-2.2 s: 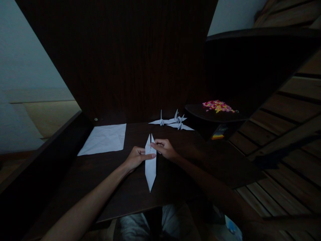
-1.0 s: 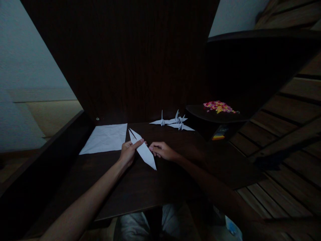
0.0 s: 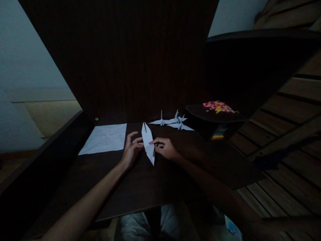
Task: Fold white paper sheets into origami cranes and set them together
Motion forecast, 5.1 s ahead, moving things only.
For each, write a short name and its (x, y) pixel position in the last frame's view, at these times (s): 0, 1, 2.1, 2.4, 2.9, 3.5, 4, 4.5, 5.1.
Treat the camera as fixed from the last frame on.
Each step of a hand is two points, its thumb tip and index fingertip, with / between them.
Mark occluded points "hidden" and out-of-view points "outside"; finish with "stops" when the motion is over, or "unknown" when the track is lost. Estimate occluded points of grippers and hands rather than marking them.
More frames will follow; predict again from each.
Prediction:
partly folded white paper crane: (148, 144) (149, 147) (149, 152) (149, 155) (149, 156) (150, 151) (148, 150) (149, 151) (146, 145)
left hand: (142, 145)/(139, 133) (148, 144)/(147, 144) (147, 144)/(145, 136) (147, 144)/(146, 138) (147, 144)/(146, 137) (150, 146)/(149, 143) (147, 144)/(142, 142) (149, 146)/(145, 143) (147, 143)/(147, 141)
right hand: (152, 148)/(149, 146) (152, 143)/(152, 145) (151, 143)/(152, 146) (150, 144)/(152, 148) (151, 143)/(152, 148) (152, 143)/(154, 148) (149, 146)/(152, 150) (152, 141)/(152, 148) (152, 143)/(150, 140)

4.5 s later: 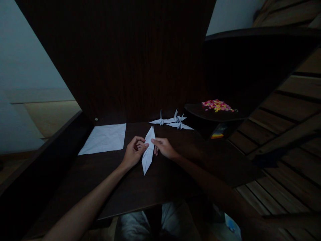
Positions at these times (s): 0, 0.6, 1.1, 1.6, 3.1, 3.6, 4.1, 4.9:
partly folded white paper crane: (148, 151) (145, 145) (148, 148) (149, 148) (147, 135) (147, 136) (149, 140) (148, 144)
left hand: (149, 145)/(145, 142) (147, 143)/(146, 140) (145, 144)/(148, 143) (148, 144)/(145, 139) (148, 145)/(148, 144) (147, 144)/(143, 133) (147, 145)/(145, 135) (145, 143)/(146, 139)
right hand: (151, 140)/(152, 147) (151, 143)/(149, 139) (149, 146)/(149, 139) (152, 143)/(150, 141) (151, 146)/(151, 145) (150, 144)/(152, 140) (151, 143)/(154, 135) (150, 144)/(153, 136)

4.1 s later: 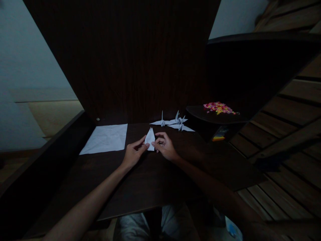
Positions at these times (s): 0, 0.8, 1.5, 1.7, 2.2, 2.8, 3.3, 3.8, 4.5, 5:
partly folded white paper crane: (150, 141) (149, 145) (151, 148) (149, 146) (149, 145) (150, 144) (150, 146) (150, 149) (152, 153) (152, 157)
left hand: (149, 146)/(147, 136) (147, 144)/(148, 140) (152, 149)/(151, 146) (150, 146)/(148, 146) (150, 148)/(148, 146) (150, 146)/(149, 144) (150, 146)/(151, 143) (149, 146)/(147, 136) (152, 148)/(154, 142) (153, 150)/(156, 146)
right hand: (152, 144)/(156, 136) (152, 145)/(155, 137) (152, 143)/(154, 144) (150, 147)/(153, 147) (152, 145)/(153, 148) (152, 144)/(153, 147) (152, 146)/(154, 148) (151, 145)/(152, 148) (151, 145)/(153, 149) (152, 144)/(156, 151)

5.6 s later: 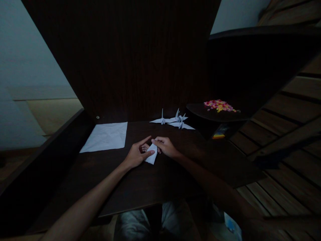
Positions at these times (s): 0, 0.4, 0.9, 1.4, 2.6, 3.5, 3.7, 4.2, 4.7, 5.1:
partly folded white paper crane: (152, 153) (151, 152) (151, 148) (152, 143) (152, 141) (150, 141) (150, 141) (149, 137) stops
left hand: (155, 152)/(151, 136) (153, 148)/(151, 138) (151, 145)/(149, 137) (152, 146)/(150, 143) (152, 146)/(149, 142) (152, 147)/(150, 143) (152, 147)/(150, 143) (151, 148)/(148, 139) (150, 147)/(147, 139) (150, 146)/(145, 136)
right hand: (152, 141)/(154, 147) (151, 142)/(154, 146) (152, 142)/(156, 145) (152, 142)/(154, 142) (153, 142)/(154, 146) (153, 141)/(153, 145) (153, 140)/(153, 145) (152, 141)/(153, 143) (153, 141)/(155, 139) (152, 143)/(153, 143)

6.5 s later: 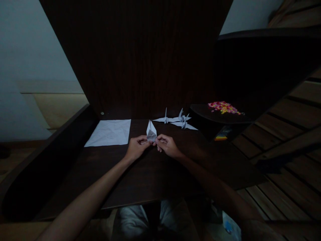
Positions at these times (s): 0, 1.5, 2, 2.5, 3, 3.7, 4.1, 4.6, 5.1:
partly folded white paper crane: (151, 133) (150, 139) (153, 145) (154, 145) (155, 150) (154, 149) (151, 142) (150, 145) (149, 147)
left hand: (153, 142)/(152, 142) (150, 139)/(150, 131) (153, 141)/(156, 140) (154, 144)/(157, 139) (156, 147)/(159, 145) (156, 146)/(157, 145) (152, 139)/(150, 140) (151, 140)/(149, 143) (150, 137)/(146, 145)

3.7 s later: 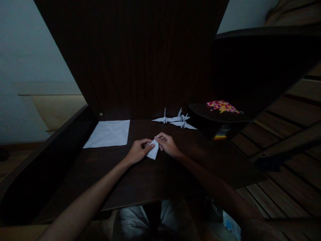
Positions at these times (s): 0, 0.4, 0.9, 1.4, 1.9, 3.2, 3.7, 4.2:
partly folded white paper crane: (153, 149) (150, 142) (150, 145) (148, 147) (149, 145) (151, 133) stops
left hand: (155, 146)/(156, 145) (151, 139)/(149, 141) (151, 140)/(148, 143) (149, 137)/(146, 145) (149, 137)/(147, 142) (152, 141)/(148, 135) (151, 140)/(149, 136) (150, 139)/(154, 139)
right hand: (155, 138)/(157, 141) (152, 143)/(155, 144) (153, 145)/(155, 147) (152, 146)/(154, 148) (151, 147)/(154, 146) (154, 140)/(156, 145) (154, 141)/(155, 141) (153, 142)/(154, 140)

